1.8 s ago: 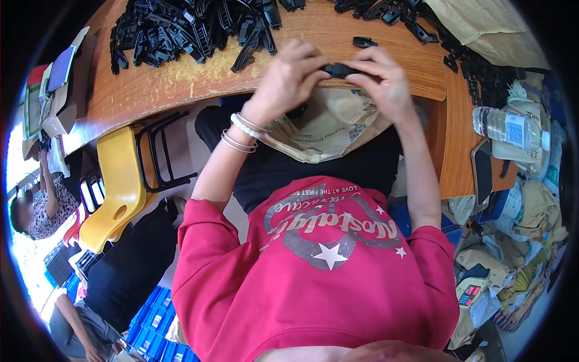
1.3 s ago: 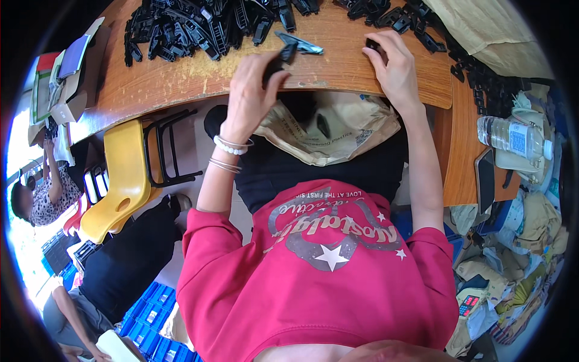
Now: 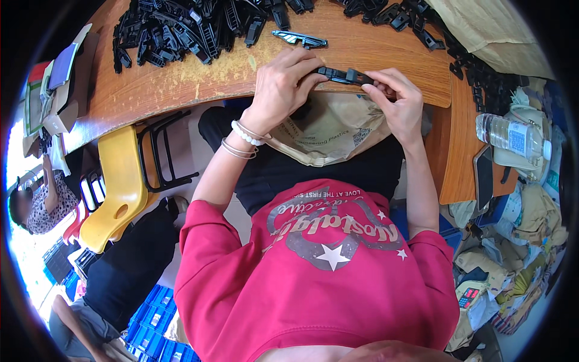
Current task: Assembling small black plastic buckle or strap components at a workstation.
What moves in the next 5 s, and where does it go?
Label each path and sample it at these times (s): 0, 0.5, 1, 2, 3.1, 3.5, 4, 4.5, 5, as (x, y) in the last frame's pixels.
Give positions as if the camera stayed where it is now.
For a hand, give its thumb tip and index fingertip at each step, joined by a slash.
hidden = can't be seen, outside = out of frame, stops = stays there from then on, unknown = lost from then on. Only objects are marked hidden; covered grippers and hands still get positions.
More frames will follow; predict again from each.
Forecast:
short black buckle cap: (359, 78) (339, 77) hidden hidden hidden hidden hidden hidden hidden
long black buckle base: (300, 39) (300, 39) (329, 61) (324, 66) (327, 85) hidden hidden hidden hidden
short black buckle cap: (427, 38) (427, 38) (409, 42) (353, 64) (340, 93) hidden hidden hidden hidden
long black buckle base: hidden hidden hidden (282, 15) (282, 15) (297, 25) (333, 60) (324, 76) hidden
short black buckle cap: hidden hidden hidden (394, 50) (394, 50) (378, 45) (354, 61) (339, 87) hidden
long black buckle base: hidden hidden hidden hidden hidden hidden (297, 4) (297, 4) (308, 50)
left hand: (321, 78)/(321, 62) (324, 86)/(321, 67) (322, 71)/(325, 53) (316, 72)/(314, 62) (325, 71)/(317, 55) (307, 37)/(289, 46) (327, 63)/(328, 49) (327, 79)/(317, 55) (309, 66)/(302, 53)
right hand: (363, 90)/(364, 75) (346, 86)/(347, 73) (408, 48)/(409, 33) (358, 75)/(358, 60) (353, 84)/(348, 73) (368, 50)/(376, 37) (357, 73)/(360, 58) (354, 76)/(350, 70) (390, 47)/(385, 33)

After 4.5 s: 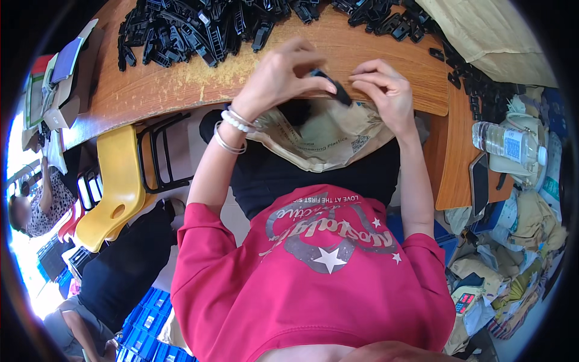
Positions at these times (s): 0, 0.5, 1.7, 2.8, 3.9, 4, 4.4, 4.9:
long black buckle base: (303, 12) (312, 58) (340, 91) hidden hidden hidden hidden hidden
short black buckle cap: hidden (394, 41) (352, 96) hidden hidden hidden hidden hidden
long black buckle base: hidden (372, 46) (372, 46) (354, 67) hidden hidden hidden hidden
short black buckle cap: hidden hidden (391, 39) (376, 69) hidden hidden hidden hidden
short black buckle cap: hidden hidden hidden hidden (410, 43) (412, 56) (366, 63) (367, 60)
long black buckle base: hidden hidden hidden hidden (351, 30) (346, 37) (315, 34) (315, 34)
left hand: (331, 87)/(321, 63) (313, 74)/(306, 60) (335, 96)/(338, 79) (341, 74)/(343, 60) (352, 63)/(348, 46) (339, 62)/(338, 46) (332, 71)/(331, 57) (332, 69)/(335, 55)
right hand: (356, 85)/(353, 79) (392, 57)/(388, 43) (361, 94)/(362, 83) (378, 76)/(377, 63) (412, 45)/(408, 38) (416, 55)/(406, 45) (370, 71)/(367, 56) (373, 65)/(369, 54)

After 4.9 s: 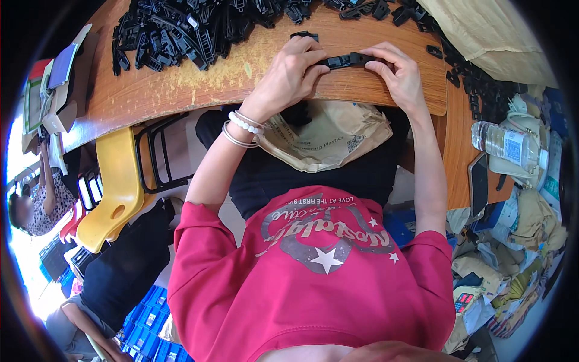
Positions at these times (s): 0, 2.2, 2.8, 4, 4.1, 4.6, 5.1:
long black buckle base: (305, 36) (293, 56) (313, 65) hidden hidden hidden hidden
short black buckle cap: hidden (351, 46) (338, 71) hidden hidden hidden hidden
long black buckle base: hidden hidden hidden (342, 42) (341, 45) (327, 68) (355, 91)
short black buckle cap: hidden hidden hidden (362, 64) (365, 69) (366, 71) (378, 58)
left hand: (324, 69)/(327, 55) (304, 87)/(326, 70) (302, 68)/(304, 54) (333, 73)/(346, 53) (327, 77)/(340, 58) (319, 83)/(312, 77) (345, 88)/(355, 75)
right hand: (366, 63)/(362, 53) (344, 51)/(350, 39) (341, 82)/(344, 68) (346, 7)/outside (386, 14)/outside (376, 70)/(367, 52) (384, 68)/(381, 51)

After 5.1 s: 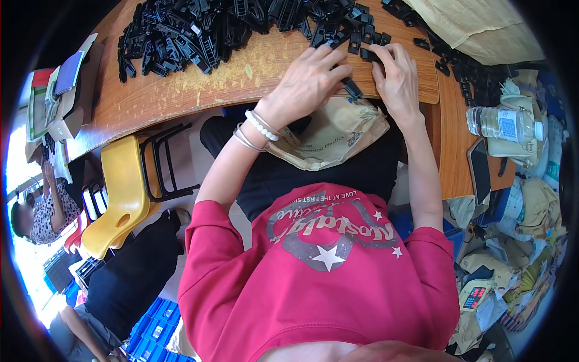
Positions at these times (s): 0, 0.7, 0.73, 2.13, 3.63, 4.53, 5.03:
long black buckle base: (350, 87) (343, 71) (344, 71) hidden hidden hidden hidden
short black buckle cap: (369, 54) (367, 72) (366, 72) hidden hidden hidden hidden
long black buckle base: (337, 40) (337, 40) (337, 40) (358, 67) hidden hidden hidden
short black buckle cap: (355, 42) (355, 42) (355, 42) (379, 76) hidden hidden hidden
long black buckle base: hidden hidden hidden hidden (358, 68) (347, 78) (347, 78)
short black buckle cap: hidden hidden hidden hidden (377, 67) (353, 95) (353, 95)
short black buckle cap: hidden (369, 51) (369, 51) (369, 51) (369, 51) (365, 51) (378, 68)
left hand: (340, 84)/(348, 71) (331, 75)/(333, 62) (332, 76)/(334, 63) (343, 68)/(348, 52) (343, 71)/(352, 57) (340, 52)/(342, 38) (324, 64)/(322, 55)
right hand: (376, 64)/(371, 48) (370, 81)/(371, 70) (368, 81)/(368, 69) (374, 82)/(378, 69) (381, 77)/(378, 65) (371, 66)/(369, 53) (375, 79)/(383, 67)

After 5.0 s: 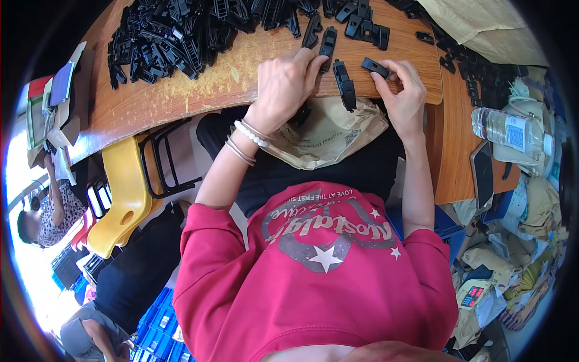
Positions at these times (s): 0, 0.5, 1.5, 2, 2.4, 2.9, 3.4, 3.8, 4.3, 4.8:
long black buckle base: (327, 48) (352, 64) (354, 67) (361, 70) (358, 67) hidden hidden hidden hidden hidden
short black buckle cap: (375, 67) (371, 66) (368, 68) (389, 74) (376, 71) hidden hidden hidden hidden hidden
long black buckle base: hidden hidden hidden hidden hidden hidden (344, 49) (356, 58) (337, 69) (315, 99)
short black buckle cap: hidden hidden hidden hidden hidden hidden (392, 32) (380, 47) (360, 69) (332, 109)
left hand: (318, 62)/(315, 52) (339, 62)/(347, 45) (343, 68)/(346, 55) (342, 69)/(347, 56) (344, 68)/(349, 56) (336, 55)/(330, 37) (339, 69)/(333, 54) (349, 66)/(343, 54) (325, 75)/(323, 64) (321, 64)/(317, 51)
right hand: (374, 76)/(382, 64) (371, 75)/(378, 65) (367, 82)/(373, 72) (390, 80)/(391, 65) (377, 78)/(378, 64) (370, 67)/(370, 59) (391, 38)/(399, 28) (378, 49)/(380, 37) (360, 75)/(361, 63) (357, 80)/(353, 71)

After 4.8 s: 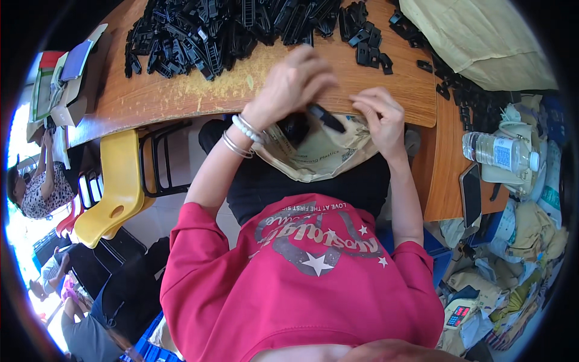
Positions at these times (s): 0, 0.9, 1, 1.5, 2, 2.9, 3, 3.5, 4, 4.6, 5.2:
long black buckle base: hidden (321, 73) (335, 87) (339, 87) hidden hidden hidden hidden hidden hidden hidden
short black buckle cap: (386, 63) (377, 86) (376, 89) (351, 91) hidden hidden hidden hidden hidden hidden hidden
short black buckle cap: (374, 57) (374, 57) (374, 57) (374, 57) (375, 56) (374, 90) (362, 95) (348, 93) hidden hidden hidden
short black buckle cap: (362, 53) (362, 53) (362, 53) (362, 53) (362, 53) (362, 53) (362, 53) (362, 53) (365, 63) (357, 79) (341, 106)
long black buckle base: hidden hidden hidden hidden hidden hidden hidden hidden hidden (332, 78) (328, 108)
long black buckle base: hidden hidden hidden hidden hidden hidden hidden hidden hidden (271, 62) (301, 63)
long black buckle base: hidden hidden hidden hidden hidden hidden hidden hidden hidden (261, 92) (285, 79)
left hand: (330, 81)/(327, 69) (316, 79)/(332, 62) (321, 85)/(334, 68) (334, 92)/(337, 81) (324, 17)/(314, 7) (326, 91)/(329, 78) (326, 92)/(330, 78) (332, 99)/(338, 85) (330, 53)/(337, 41) (321, 82)/(322, 68) (308, 98)/(298, 61)
right hand: (360, 99)/(357, 90) (373, 93)/(382, 84) (372, 97)/(381, 88) (353, 99)/(355, 85) (368, 58)/(381, 50) (370, 100)/(376, 89) (367, 103)/(370, 90) (352, 104)/(353, 90) (359, 66)/(367, 57) (355, 91)/(359, 78) (347, 114)/(349, 100)

